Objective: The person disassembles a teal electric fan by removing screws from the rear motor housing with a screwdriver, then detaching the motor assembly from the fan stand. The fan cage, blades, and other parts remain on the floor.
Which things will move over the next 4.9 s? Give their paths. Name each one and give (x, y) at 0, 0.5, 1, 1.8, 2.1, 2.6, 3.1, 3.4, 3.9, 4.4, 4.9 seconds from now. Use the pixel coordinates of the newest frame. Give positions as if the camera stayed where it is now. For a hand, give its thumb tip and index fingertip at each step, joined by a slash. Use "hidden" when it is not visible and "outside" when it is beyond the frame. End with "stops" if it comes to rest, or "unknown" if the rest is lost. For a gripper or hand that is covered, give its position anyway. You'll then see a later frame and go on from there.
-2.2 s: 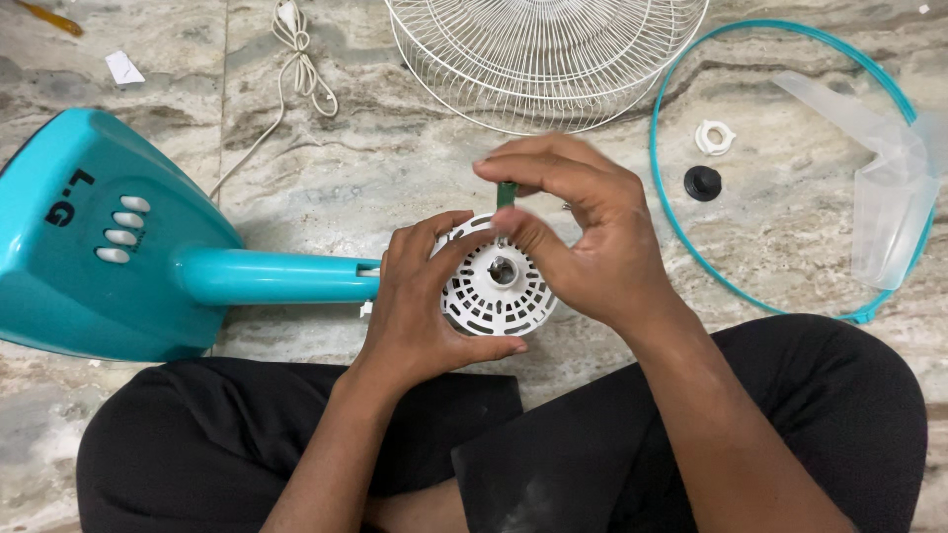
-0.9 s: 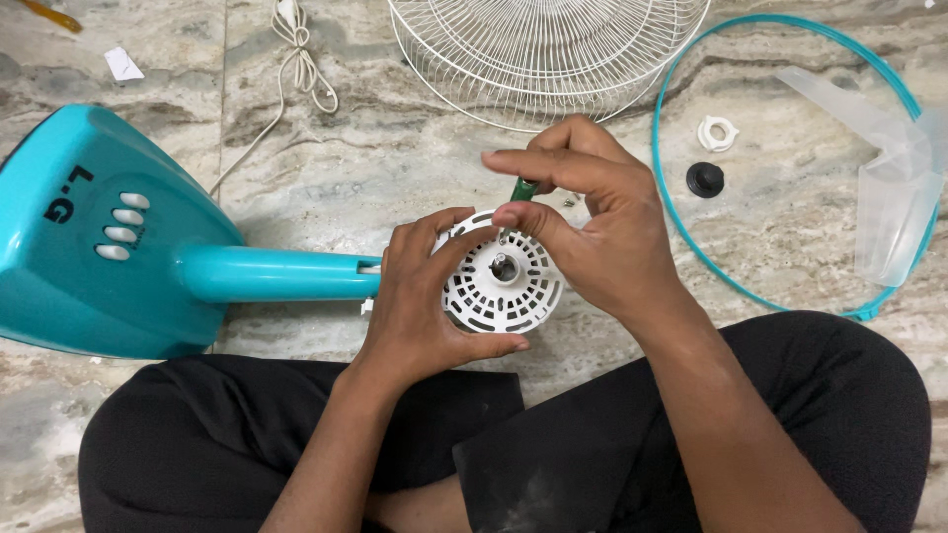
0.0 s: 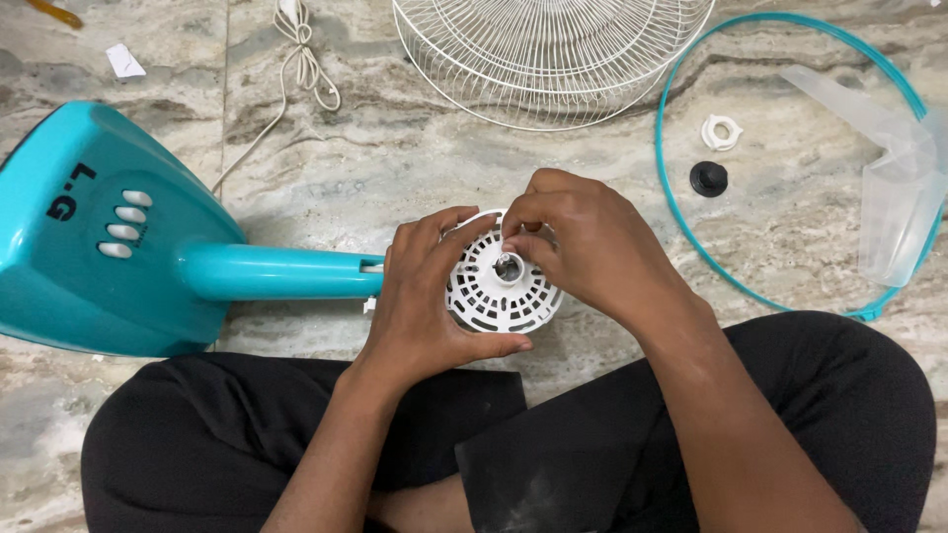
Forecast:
small metal screw: (502, 238) (497, 236) (500, 227) (574, 182) (580, 191) (577, 191) stops
right hand: (508, 252)/(512, 239) (513, 242)/(515, 237) (509, 226)/(509, 228) (573, 185)/(583, 170) (582, 196)/(598, 189) (577, 197)/(593, 194) (582, 193)/(597, 188) (579, 190)/(597, 190) (569, 212)/(590, 189) (567, 208)/(580, 190) (594, 165)/(609, 136)

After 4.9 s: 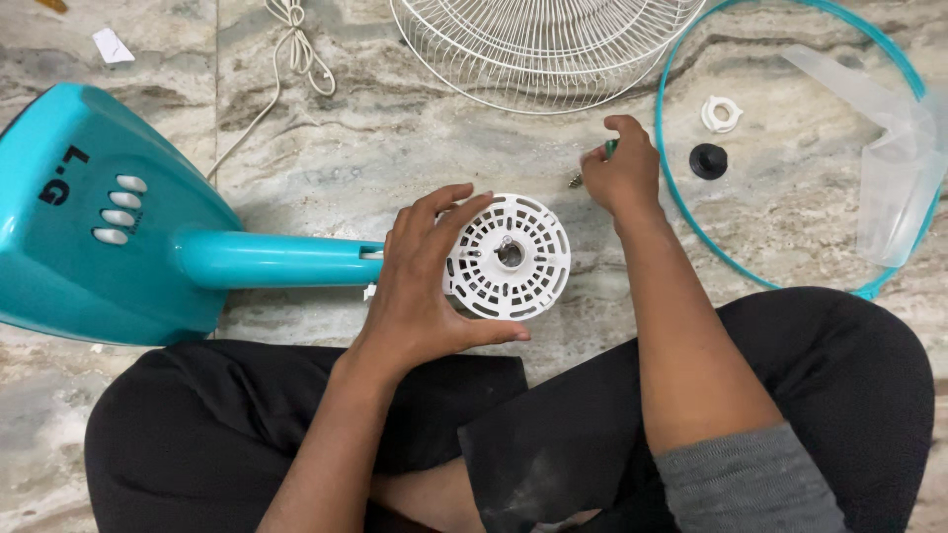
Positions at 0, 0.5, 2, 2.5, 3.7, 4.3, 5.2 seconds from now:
green-handled screwdriver: (609, 148) (619, 135) (569, 228) (554, 232) (478, 193) (471, 203) (473, 211)
round white slotted motor cover: (507, 258) (505, 256) (496, 242) (496, 234) (482, 235) stops
teal fan stand with motor: (179, 250) (181, 258) (174, 269) (176, 256) stops
left hand: (530, 345)/(490, 203) (487, 333)/(450, 179) (480, 312)/(430, 201) (465, 295)/(442, 194) (463, 297)/(444, 205) (454, 284)/(442, 200) (451, 275)/(441, 205)
right hand: (595, 148)/(610, 118) (593, 145)/(597, 147) (505, 269)/(548, 214) (503, 323)/(533, 172) (459, 340)/(464, 177) (455, 289)/(449, 208) (462, 288)/(447, 214)

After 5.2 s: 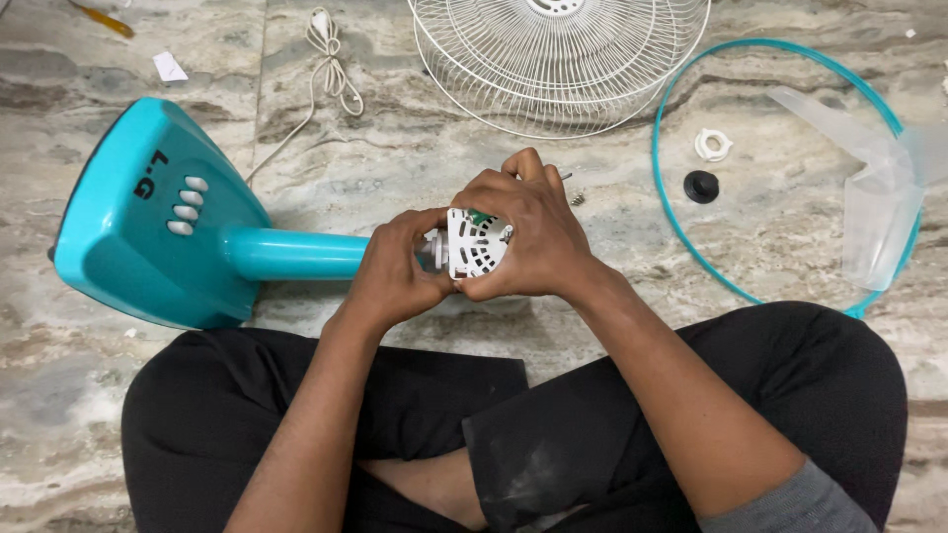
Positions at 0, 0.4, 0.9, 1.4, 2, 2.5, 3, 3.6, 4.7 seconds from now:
green-handled screwdriver: (481, 219) (484, 210) (471, 189) (444, 192) (471, 166) (499, 141) (466, 235) (450, 260) (430, 263)
round white slotted motor cover: (489, 243) (490, 241) (508, 245) (512, 251) (513, 256) (512, 249) (477, 254) (466, 269) (541, 220)
left hand: (459, 277)/(453, 214) (467, 288)/(453, 210) (478, 296)/(459, 216) (481, 289)/(457, 218) (479, 292)/(456, 216) (484, 302)/(454, 210) (473, 295)/(454, 224) (467, 287)/(450, 233) (449, 280)/(446, 244)
right hand: (469, 288)/(458, 221) (453, 303)/(457, 207) (460, 143)/(467, 208) (425, 150)/(467, 217) (424, 148)/(462, 220) (449, 138)/(471, 169) (463, 293)/(455, 248) (471, 298)/(442, 261) (472, 285)/(464, 262)

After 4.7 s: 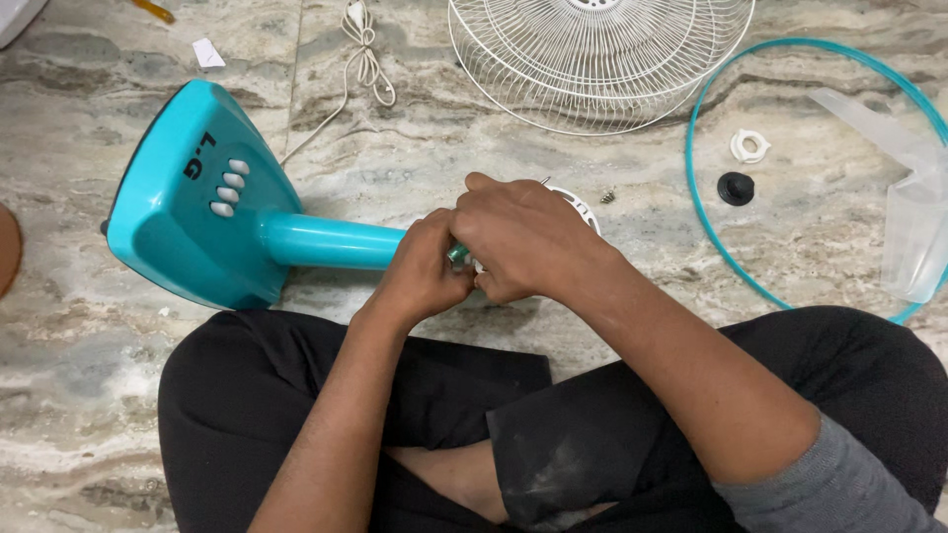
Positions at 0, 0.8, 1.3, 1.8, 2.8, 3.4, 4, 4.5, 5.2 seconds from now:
green-handled screwdriver: (459, 255) (542, 157) (586, 185) (576, 188) (530, 168) (528, 171) (556, 163) (593, 188) (602, 193)
round white slotted motor cover: (570, 215) (538, 247) (535, 248) (537, 249) (540, 247) (540, 253) (540, 244) stops
left hand: (474, 272)/(473, 237) (506, 301)/(494, 201) (529, 317)/(488, 206) (542, 323)/(490, 210) (543, 322)/(489, 212) (543, 318)/(497, 221) (542, 315)/(491, 214) (542, 313)/(492, 219) (544, 310)/(491, 196)
right hand: (500, 277)/(493, 254) (508, 169)/(528, 179) (552, 180)/(576, 221) (529, 187)/(573, 226) (499, 172)/(541, 204) (516, 177)/(541, 202) (526, 160)/(556, 198) (560, 170)/(581, 220) (580, 170)/(574, 222)

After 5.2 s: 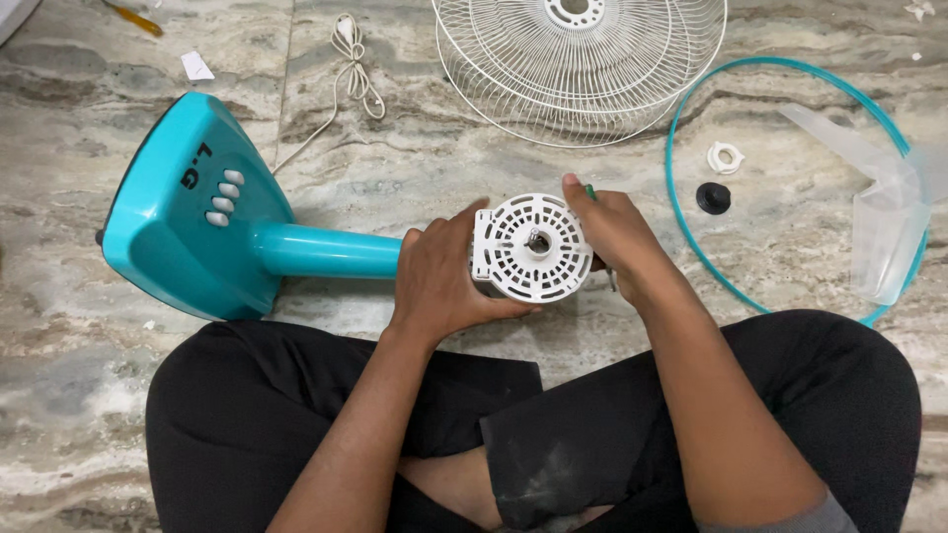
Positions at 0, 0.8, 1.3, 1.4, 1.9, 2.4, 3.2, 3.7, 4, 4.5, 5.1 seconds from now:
green-handled screwdriver: (594, 201) (620, 260) (609, 257) (606, 256) (602, 251) (595, 255) (586, 252) (589, 258) (590, 257) (592, 256) (591, 244)
left hand: (539, 316)/(486, 204) (549, 313)/(475, 199) (547, 311)/(480, 201) (545, 311)/(477, 200) (546, 318)/(469, 194) (551, 309)/(480, 203) (568, 307)/(503, 176) (562, 324)/(516, 199) (563, 329)/(517, 202) (560, 320)/(519, 203) (552, 333)/(512, 197)
right hand: (573, 178)/(567, 229) (578, 244)/(583, 254) (546, 263)/(560, 263) (545, 262)/(555, 262) (544, 264)/(568, 255) (548, 325)/(565, 219) (534, 298)/(552, 212) (532, 302)/(553, 221) (532, 301)/(547, 220) (534, 295)/(556, 226) (528, 312)/(550, 211)

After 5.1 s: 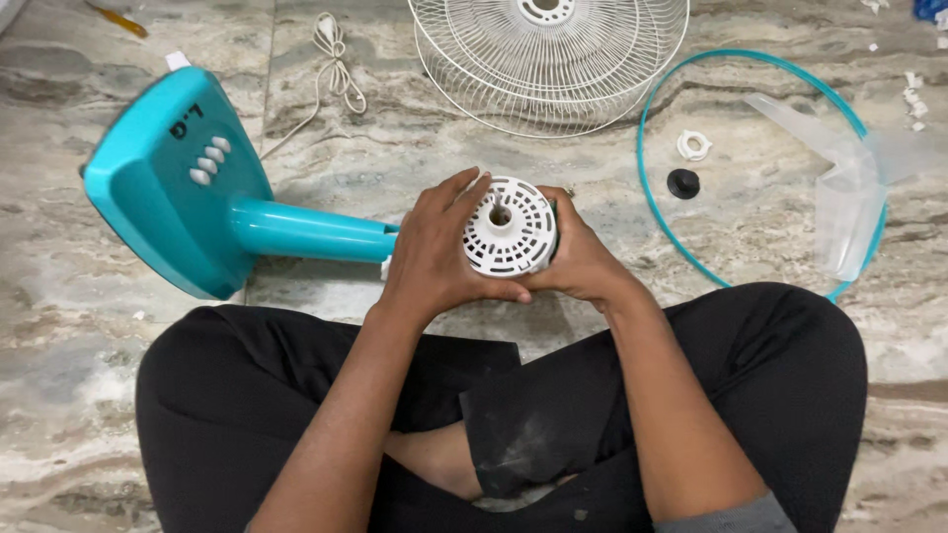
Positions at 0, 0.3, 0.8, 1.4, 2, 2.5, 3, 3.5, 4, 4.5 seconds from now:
green-handled screwdriver: (564, 223) (563, 218) (571, 237) (572, 228) (584, 221) (634, 186) (714, 158) (741, 125) (787, 175) hidden
round white slotted motor cover: (504, 227) (510, 237) (508, 237) (508, 226) (514, 212) (557, 187) (636, 144) (675, 143) (727, 183) (727, 214)
teal fan stand with motor: (234, 221) (244, 230) stops
left hand: (527, 307)/(485, 177) (512, 318)/(488, 171) (507, 309)/(463, 155) (506, 304)/(463, 138) (505, 298)/(453, 125) (547, 279)/(494, 87) (606, 203)/(570, 101) (643, 153)/(621, 129) (701, 173)/(675, 156) (710, 218)/(695, 225)
right hand: (505, 290)/(525, 194) (532, 313)/(549, 179) (526, 316)/(529, 187) (522, 307)/(531, 175) (526, 301)/(544, 157) (614, 202)/(627, 114) (686, 149)/(681, 143) (714, 136)/(718, 135) (767, 191)/(782, 187) (762, 193)/(778, 204)

